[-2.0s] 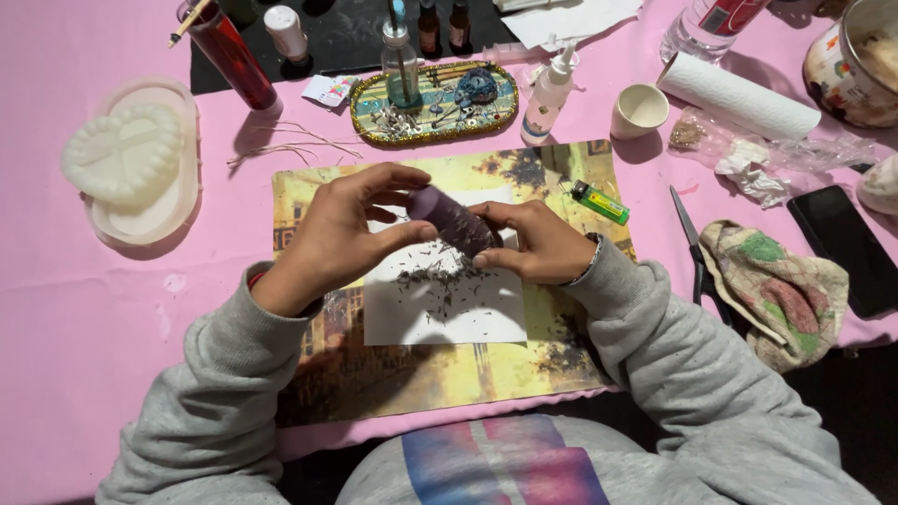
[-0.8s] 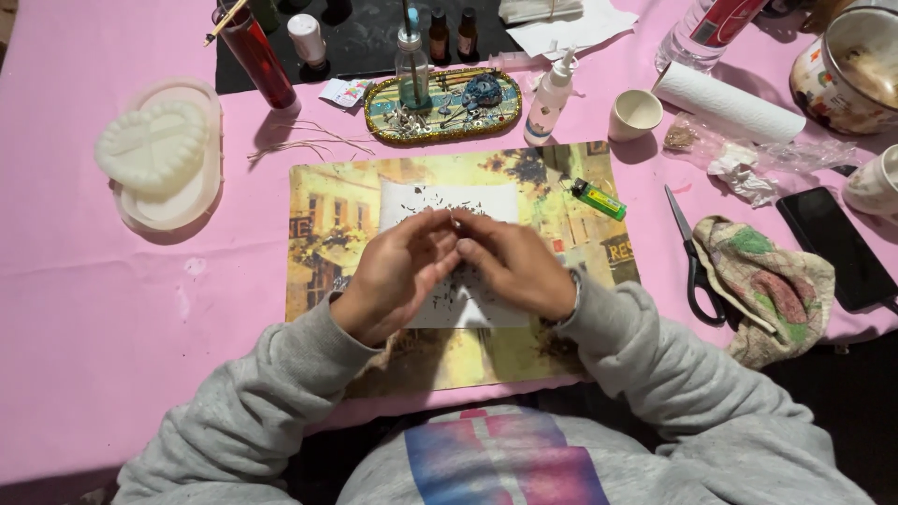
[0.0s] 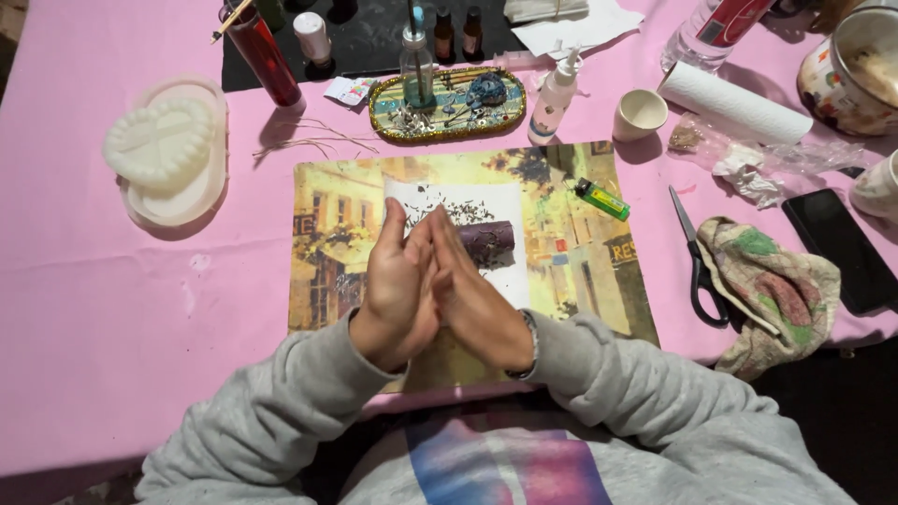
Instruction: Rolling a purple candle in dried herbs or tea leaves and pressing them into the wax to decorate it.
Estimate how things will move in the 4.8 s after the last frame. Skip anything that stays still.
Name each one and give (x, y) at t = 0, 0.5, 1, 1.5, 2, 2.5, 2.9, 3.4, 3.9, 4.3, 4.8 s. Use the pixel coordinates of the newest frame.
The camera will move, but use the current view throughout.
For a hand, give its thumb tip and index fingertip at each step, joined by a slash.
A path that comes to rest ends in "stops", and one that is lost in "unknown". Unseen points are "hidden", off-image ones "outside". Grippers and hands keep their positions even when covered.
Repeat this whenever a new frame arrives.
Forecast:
purple candle: (469, 240) (469, 240) (469, 240) (469, 240) (469, 240) (469, 240) (469, 240) (469, 240) (461, 229) (455, 222) (453, 202)
white paper sheet: (456, 255) (456, 255) (456, 255) (456, 255) (456, 255) (456, 255) (456, 255) (450, 245) (453, 224) stops
left hand: (387, 205)/(452, 208) (359, 193)/(444, 213) (402, 207)/(430, 194) (446, 201)/(460, 179) (378, 161)/(444, 189) (427, 230)/(426, 217) (404, 317)/(404, 309) (410, 271)/(400, 267) (432, 287)/(412, 238) (401, 192)/(394, 176) (395, 212)/(411, 191)
right hand: (451, 272)/(445, 210) (463, 254)/(467, 197) (481, 239)/(479, 217) (471, 228)/(456, 199) (451, 253)/(445, 209) (508, 246)/(494, 227) (533, 311)/(516, 296) (509, 320)/(511, 290) (519, 247)/(526, 236) (513, 237)/(523, 222) (519, 231)/(523, 218)

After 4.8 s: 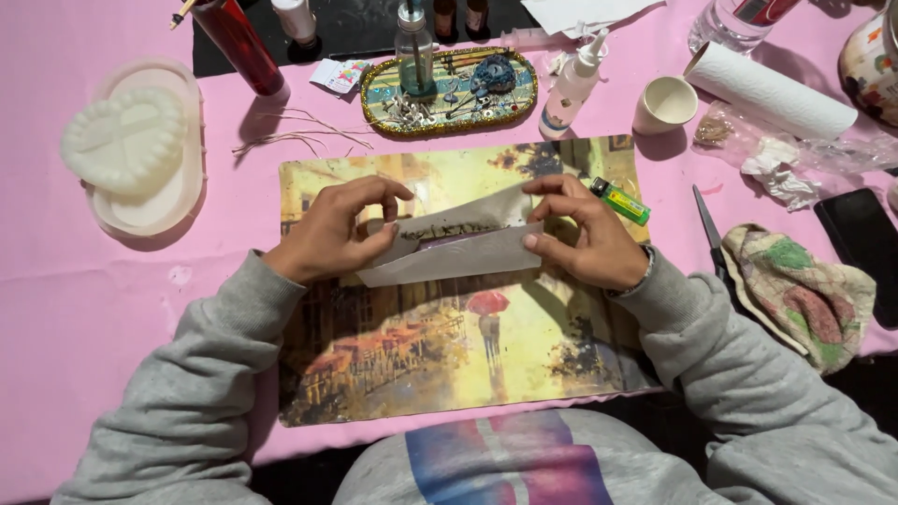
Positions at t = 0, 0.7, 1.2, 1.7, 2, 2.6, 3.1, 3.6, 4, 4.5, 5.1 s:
white paper sheet: (455, 240) (478, 251) (481, 237) (469, 238) (467, 239) (467, 244) (466, 233) (466, 219) (468, 249) (465, 214) (467, 229)
left hand: (390, 226)/(408, 201) (441, 254)/(432, 247) (448, 234)/(443, 218) (440, 229)/(438, 220) (455, 212)/(437, 211) (470, 296)/(454, 223) (475, 272)/(462, 210) (474, 249)/(456, 180) (477, 309)/(465, 239) (462, 226)/(462, 194) (480, 290)/(464, 208)
right hand: (528, 246)/(533, 230) (530, 232)/(513, 199) (526, 234)/(515, 219) (501, 240)/(501, 225) (476, 209)/(488, 206) (470, 281)/(479, 219) (457, 274)/(474, 203) (458, 227)/(468, 172) (472, 306)/(486, 229) (448, 214)/(470, 158) (463, 268)/(478, 196)

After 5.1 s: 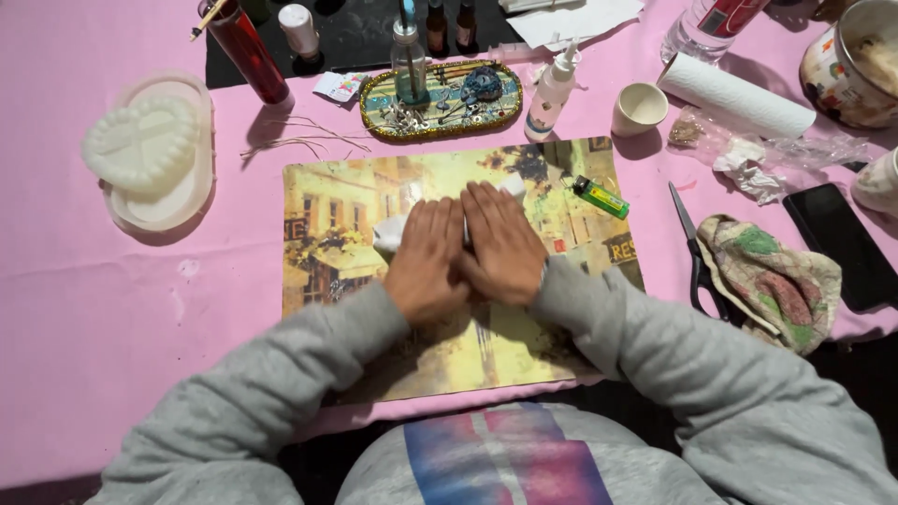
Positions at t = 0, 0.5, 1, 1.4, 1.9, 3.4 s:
white paper sheet: (456, 215) (456, 231) (457, 206) (457, 250) (459, 207) (460, 204)
left hand: (470, 275)/(454, 198) (463, 309)/(458, 231) (457, 235)/(453, 175) (480, 326)/(466, 252) (460, 235)/(454, 176) (460, 240)/(455, 172)
right hand: (454, 255)/(467, 188) (456, 291)/(476, 217) (444, 211)/(463, 159) (468, 324)/(482, 242) (441, 214)/(468, 159) (441, 216)/(465, 160)

